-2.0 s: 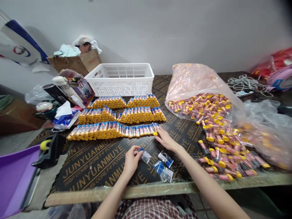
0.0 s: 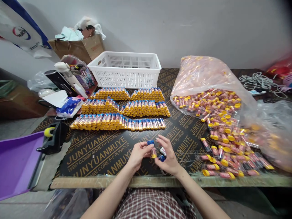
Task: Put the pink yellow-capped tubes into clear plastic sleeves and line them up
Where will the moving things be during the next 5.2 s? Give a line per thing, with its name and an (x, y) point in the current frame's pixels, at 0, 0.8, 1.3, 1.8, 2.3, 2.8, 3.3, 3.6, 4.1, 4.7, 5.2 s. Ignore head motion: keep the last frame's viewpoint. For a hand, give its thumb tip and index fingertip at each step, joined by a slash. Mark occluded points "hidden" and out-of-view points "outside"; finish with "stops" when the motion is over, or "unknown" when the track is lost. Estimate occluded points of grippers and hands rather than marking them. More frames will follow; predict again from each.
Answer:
pink tube with yellow cap: (152, 150) (157, 151) (169, 118) (176, 114) (169, 122) stops
clear sleeve with blue label: (152, 148) (156, 149) (169, 117) (175, 113) (168, 121) stops
pink tube with yellow cap: hidden hidden hidden hidden (200, 133) (163, 142) (157, 145) (151, 148) (157, 155) (167, 139) (173, 118)
clear sleeve with blue label: hidden hidden (150, 146) (154, 139) (151, 148) (147, 144) (144, 141) (147, 144) (156, 152) (167, 138) (172, 117)
left hand: (192, 145)/(191, 144) (194, 146)/(194, 148) (181, 147)/(179, 146) (180, 143)/(178, 146) (183, 145)/(183, 145) (183, 140)/(181, 140) (179, 135)/(179, 139) (185, 138)/(184, 136) (197, 151)/(196, 149) (191, 145)/(188, 145) (183, 143)/(182, 146)
right hand: (195, 155)/(193, 139) (196, 159)/(193, 138) (207, 125)/(205, 113) (212, 129)/(207, 115) (235, 137)/(234, 129) (204, 145)/(200, 141) (201, 151)/(197, 145) (197, 153)/(191, 145) (199, 161)/(193, 140) (206, 145)/(204, 127) (209, 127)/(204, 114)

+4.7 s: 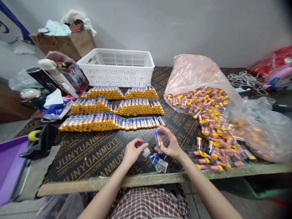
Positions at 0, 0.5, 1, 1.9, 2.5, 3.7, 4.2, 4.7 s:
pink tube with yellow cap: (159, 139) (166, 117) (165, 121) (165, 121) (165, 121) hidden hidden hidden
clear sleeve with blue label: (159, 137) (166, 116) (164, 120) (164, 120) (164, 120) hidden hidden hidden
pink tube with yellow cap: hidden hidden (198, 136) (146, 150) (151, 153) (164, 118) stops
clear sleeve with blue label: hidden (148, 143) (147, 145) (140, 145) (150, 150) (164, 118) stops
clear sleeve with blue label: hidden hidden hidden hidden hidden (145, 146) (149, 138) (149, 135)
left hand: (185, 144)/(182, 143) (178, 142)/(176, 145) (181, 145)/(178, 142) (174, 134)/(173, 138) (189, 147)/(190, 148) (180, 143)/(178, 141) (177, 141)/(176, 143) (174, 140)/(172, 143)
right hand: (200, 142)/(198, 125) (203, 124)/(198, 112) (234, 136)/(234, 131) (192, 155)/(187, 146) (192, 157)/(189, 138) (202, 124)/(200, 110) (211, 119)/(210, 107) (235, 120)/(241, 117)

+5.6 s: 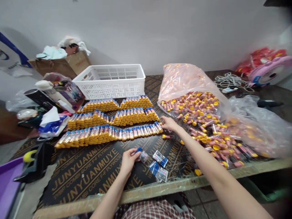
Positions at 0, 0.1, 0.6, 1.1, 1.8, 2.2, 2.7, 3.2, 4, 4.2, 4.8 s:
pink tube with yellow cap: (162, 123) (165, 126) (164, 145) (150, 159) (141, 163) (146, 170) (147, 170) (156, 129) (159, 132) stops
clear sleeve with blue label: (143, 156) (142, 156) (140, 167) (136, 158) (136, 160) (146, 167) (147, 167) (156, 129) (159, 132) stops
pink tube with yellow cap: (166, 137) (166, 137) (166, 137) (166, 137) (166, 137) (166, 137) (166, 137) (166, 137) (163, 147) (151, 160) (139, 166)
clear sleeve with blue label: hidden hidden hidden hidden hidden hidden hidden (143, 164) (140, 160) (138, 157) (137, 158)
left hand: (179, 151)/(177, 150) (178, 150)/(176, 150) (178, 157)/(179, 157) (174, 146)/(172, 146) (175, 146)/(174, 146) (187, 159)/(186, 157) (188, 160)/(187, 157) (178, 156)/(177, 156) (176, 147)/(175, 149) (172, 145)/(172, 149) (179, 149)/(177, 148)
right hand: (199, 125)/(197, 119) (201, 126)/(199, 119) (200, 140)/(198, 137) (195, 158)/(192, 151) (190, 164)/(182, 157) (190, 169)/(184, 148) (191, 171)/(184, 149) (194, 130)/(189, 117) (203, 144)/(199, 135) (196, 156)/(193, 151) (190, 164)/(182, 157)

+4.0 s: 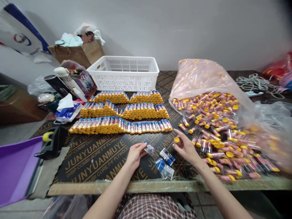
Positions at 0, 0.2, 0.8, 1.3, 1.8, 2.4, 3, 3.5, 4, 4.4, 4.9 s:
pink tube with yellow cap: (176, 141) (166, 152) (153, 155) (158, 158) (157, 158) (162, 122) hidden hidden hidden hidden hidden
clear sleeve with blue label: (149, 149) (147, 147) (147, 147) (156, 156) (156, 156) (161, 122) hidden hidden hidden hidden hidden
pink tube with yellow cap: (183, 128) (183, 128) (183, 128) (183, 128) (183, 128) (183, 128) (184, 130) (168, 145) (163, 149) (163, 150) (156, 149)
clear sleeve with blue label: hidden hidden hidden hidden hidden hidden (161, 162) (154, 152) (149, 150) (148, 149) (145, 147)
left hand: (185, 142)/(183, 144) (181, 139)/(180, 143) (188, 145)/(186, 143) (196, 153)/(196, 155) (195, 152)/(195, 155) (200, 163)/(192, 159) (196, 161)/(195, 163) (188, 150)/(185, 150) (186, 145)/(185, 145) (183, 141)/(182, 144) (179, 139)/(178, 143)
right hand: (213, 143)/(209, 133) (205, 153)/(203, 148) (198, 160)/(191, 153) (198, 165)/(193, 144) (198, 166)/(193, 144) (199, 127)/(194, 115) (219, 131)/(218, 123) (208, 148)/(205, 144) (204, 150)/(201, 147) (204, 152)/(201, 147) (200, 159)/(195, 149)

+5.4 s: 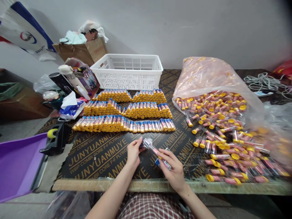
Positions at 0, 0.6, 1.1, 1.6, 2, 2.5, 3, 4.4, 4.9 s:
pink tube with yellow cap: (156, 151) (154, 152) (157, 155) (159, 157) (159, 157) (160, 143) (169, 112) hidden hidden
clear sleeve with blue label: (147, 144) (149, 146) (155, 151) (157, 154) (158, 155) (159, 141) (167, 111) hidden hidden
left hand: (180, 137)/(180, 141) (183, 139)/(182, 142) (195, 152)/(195, 153) (197, 151)/(198, 155) (197, 151)/(199, 155) (192, 148)/(192, 149) (187, 150)/(186, 152) (191, 147)/(191, 146) (195, 153)/(195, 150)
right hand: (199, 160)/(194, 151) (198, 160)/(192, 152) (199, 160)/(196, 141) (200, 164)/(195, 142) (200, 166)/(196, 142) (199, 148)/(196, 130) (204, 122)/(204, 111) (193, 159)/(192, 142) (197, 164)/(191, 143)

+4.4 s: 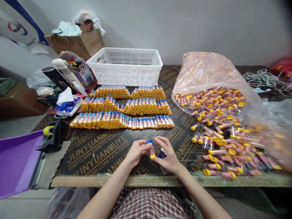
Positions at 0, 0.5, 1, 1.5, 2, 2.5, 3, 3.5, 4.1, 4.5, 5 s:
pink tube with yellow cap: (151, 151) (155, 154) (155, 121) hidden hidden hidden hidden hidden hidden hidden hidden
clear sleeve with blue label: (151, 148) (154, 151) (155, 120) hidden hidden hidden hidden hidden hidden hidden hidden
pink tube with yellow cap: hidden hidden hidden (191, 123) (175, 128) (159, 143) (152, 146) (156, 150) (157, 151) (145, 119) hidden
clear sleeve with blue label: hidden hidden (150, 150) (151, 147) (149, 147) (145, 138) (146, 140) (155, 147) (156, 148) (145, 118) hidden
clear sleeve with blue label: hidden hidden hidden hidden hidden (150, 149) (150, 149) (150, 149) (150, 149) (150, 149) (155, 144)
left hand: (190, 143)/(190, 143) (194, 149)/(194, 147) (186, 146)/(183, 143) (184, 146)/(182, 144) (183, 143)/(182, 144) (180, 134)/(179, 136) (183, 136)/(182, 135) (194, 146)/(193, 148) (195, 147)/(194, 150) (190, 122)/(184, 118) (188, 137)/(182, 136)
right hand: (192, 155)/(191, 139) (196, 160)/(191, 139) (193, 128)/(188, 113) (225, 120)/(230, 117) (216, 130)/(216, 125) (202, 149)/(198, 142) (197, 151)/(191, 144) (196, 154)/(193, 134) (196, 156)/(193, 135) (213, 132)/(217, 122) (230, 131)/(237, 128)

